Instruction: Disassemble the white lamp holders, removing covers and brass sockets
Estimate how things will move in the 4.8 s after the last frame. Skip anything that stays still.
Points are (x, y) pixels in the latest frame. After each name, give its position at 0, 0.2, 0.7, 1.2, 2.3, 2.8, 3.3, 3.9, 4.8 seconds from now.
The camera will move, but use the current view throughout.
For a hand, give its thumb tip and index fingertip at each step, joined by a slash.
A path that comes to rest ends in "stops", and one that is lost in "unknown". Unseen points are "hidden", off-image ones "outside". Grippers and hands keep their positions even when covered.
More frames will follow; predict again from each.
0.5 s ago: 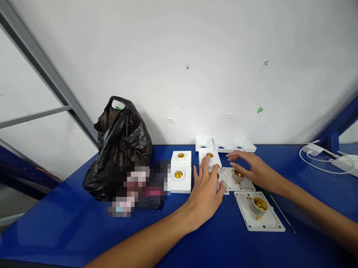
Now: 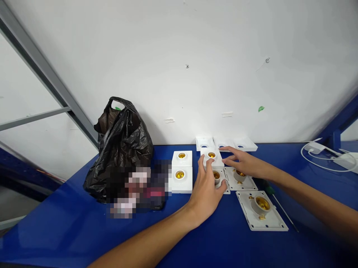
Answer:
white lamp holder cover: (211, 157) (213, 157) (229, 155) (250, 159) (232, 165) (228, 177) (220, 172) (231, 176) (232, 174)
white base plate with brass socket: (211, 155) (213, 154) (230, 160) (247, 175) (235, 168) (235, 172) (222, 170) (233, 173) (224, 176)
left hand: (221, 181)/(217, 161) (220, 180)/(221, 161) (237, 191)/(250, 171) (242, 191)/(234, 156) (240, 188)/(222, 156) (245, 195)/(227, 158) (239, 185)/(216, 160) (234, 172)/(216, 157) (242, 190)/(226, 157)
right hand: (221, 160)/(216, 151) (219, 162)/(215, 152) (232, 168)/(227, 152) (256, 178)/(235, 167) (246, 162)/(234, 154) (245, 162)/(234, 160) (248, 171)/(246, 165) (244, 191)/(232, 172) (249, 167)/(248, 166)

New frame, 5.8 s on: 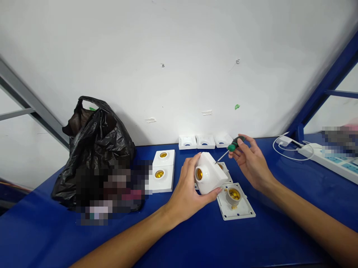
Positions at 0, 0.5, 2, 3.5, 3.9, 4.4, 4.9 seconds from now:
white lamp holder cover: (209, 173) (208, 174) (217, 182) (214, 184) (214, 181) (213, 180) (211, 178)
white base plate with brass socket: (200, 174) (198, 173) (208, 180) (203, 187) (203, 184) (202, 182) (227, 176)
green-handled screwdriver: (230, 150) (234, 144) (239, 180) stops
left hand: (219, 191)/(203, 154) (219, 190)/(203, 153) (226, 202)/(213, 157) (226, 206)/(211, 161) (222, 201)/(207, 161) stops
right hand: (237, 139)/(239, 135) (245, 137)/(246, 123) (227, 170)/(223, 164) (217, 171)/(204, 162) (217, 166)/(199, 161) (221, 164)/(201, 160) (233, 201)/(209, 156)

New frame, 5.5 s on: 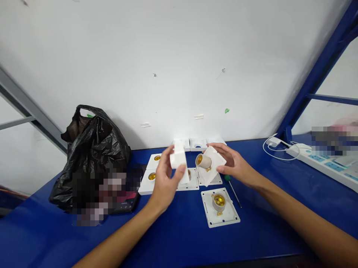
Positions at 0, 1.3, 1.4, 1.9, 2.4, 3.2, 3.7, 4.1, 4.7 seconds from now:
white lamp holder cover: (179, 160) (169, 146) (166, 148) stops
white base plate with brass socket: (209, 164) (210, 151) (210, 151) (209, 154) (195, 208) (189, 213) (190, 210) (193, 195) (196, 192)
white base plate with brass socket: (220, 206) (220, 206) (220, 206) (220, 206) (220, 206) (220, 206) (220, 208) (222, 196) (222, 190)
white base plate with brass socket: (190, 179) (190, 179) (190, 179) (188, 179) (186, 175) (189, 175) (187, 176) (190, 171) (193, 169)
white base plate with brass socket: (211, 179) (211, 179) (211, 179) (211, 179) (211, 179) (211, 179) (211, 179) (213, 172) (214, 168)
left hand: (183, 161)/(176, 147) (176, 146)/(177, 143) (187, 155)/(187, 151) (197, 177)/(193, 169) (193, 173)/(189, 170) (196, 172)/(196, 168) (199, 218)/(197, 188) (204, 203)/(201, 178) (208, 201)/(206, 175)
right hand: (212, 170)/(207, 148) (211, 159)/(215, 142) (211, 160)/(216, 142) (210, 164)/(213, 145) (203, 237)/(189, 187) (199, 219)/(196, 190) (212, 199)/(200, 174) (222, 203)/(204, 173) (214, 181)/(204, 164)

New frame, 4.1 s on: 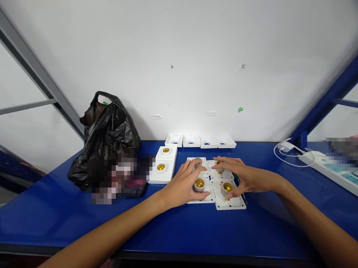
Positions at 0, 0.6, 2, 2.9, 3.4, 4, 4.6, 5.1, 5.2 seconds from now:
white lamp holder cover: (166, 153) (166, 153) (165, 153) (182, 152) (212, 165) (210, 161) (223, 176) (209, 160) (208, 158)
white base plate with brass socket: (166, 150) (166, 150) hidden hidden (210, 163) (214, 158) (225, 172) (208, 154) (204, 152)
white base plate with brass socket: (228, 193) (229, 187) stops
left hand: (209, 197)/(209, 173) (213, 196)/(213, 171) (178, 158)/(178, 150) (185, 156)/(185, 149) (213, 182)/(214, 162) (213, 182)/(200, 148) (213, 199)/(214, 157) (202, 167)/(202, 161) (203, 168)/(201, 163)
right hand: (228, 199)/(211, 169) (222, 178)/(211, 160) (227, 149)/(225, 153) (226, 149)/(223, 154) (217, 164)/(212, 144) (217, 157)/(210, 147) (216, 157)/(216, 165) (225, 147)/(213, 147) (222, 151)/(213, 148)

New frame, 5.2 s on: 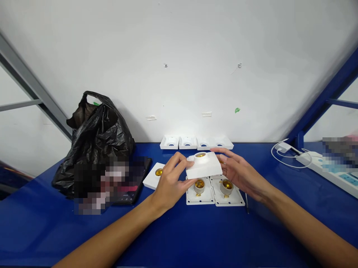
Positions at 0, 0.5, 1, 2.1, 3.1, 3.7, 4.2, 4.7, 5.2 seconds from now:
green-handled screwdriver: (247, 201) (247, 201) (247, 201) (230, 160) (235, 148) (231, 148) (226, 149) (229, 153) (229, 156)
white lamp holder cover: (204, 164) (207, 171) (197, 160) (198, 165) (200, 166) (199, 165) (196, 164) (203, 171) (205, 172)
white base plate with brass socket: (201, 155) (204, 162) (196, 156) (191, 160) (192, 163) (191, 162) (190, 160) (198, 169) (203, 169)
left hand: (199, 173)/(197, 167) (209, 190)/(202, 165) (202, 175)/(192, 146) (201, 173)/(194, 154) (204, 180)/(196, 154) (203, 178)/(192, 152) (201, 176)/(191, 151) (211, 191)/(197, 154) (211, 190)/(199, 156)
right hand: (219, 154)/(209, 151) (213, 183)/(207, 158) (224, 155)/(222, 149) (238, 139)/(232, 142) (257, 134)/(249, 136) (250, 135)/(243, 139) (244, 138)/(238, 141) (238, 140)/(236, 141) (233, 144)/(240, 142)

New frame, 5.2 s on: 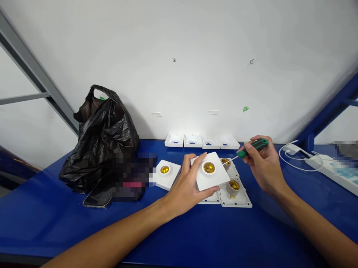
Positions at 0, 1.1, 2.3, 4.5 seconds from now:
green-handled screwdriver: (239, 155) (254, 191) stops
white lamp holder cover: (211, 171) (210, 171) (189, 153) (198, 145)
white base plate with brass socket: (209, 167) (206, 164) (216, 166) (175, 164)
left hand: (217, 189)/(206, 155) (216, 186)/(206, 153) (190, 162)/(186, 143) unknown
right hand: (243, 143)/(250, 142) (230, 183)/(221, 148) (225, 177)/(220, 149) (205, 165)/(203, 158)

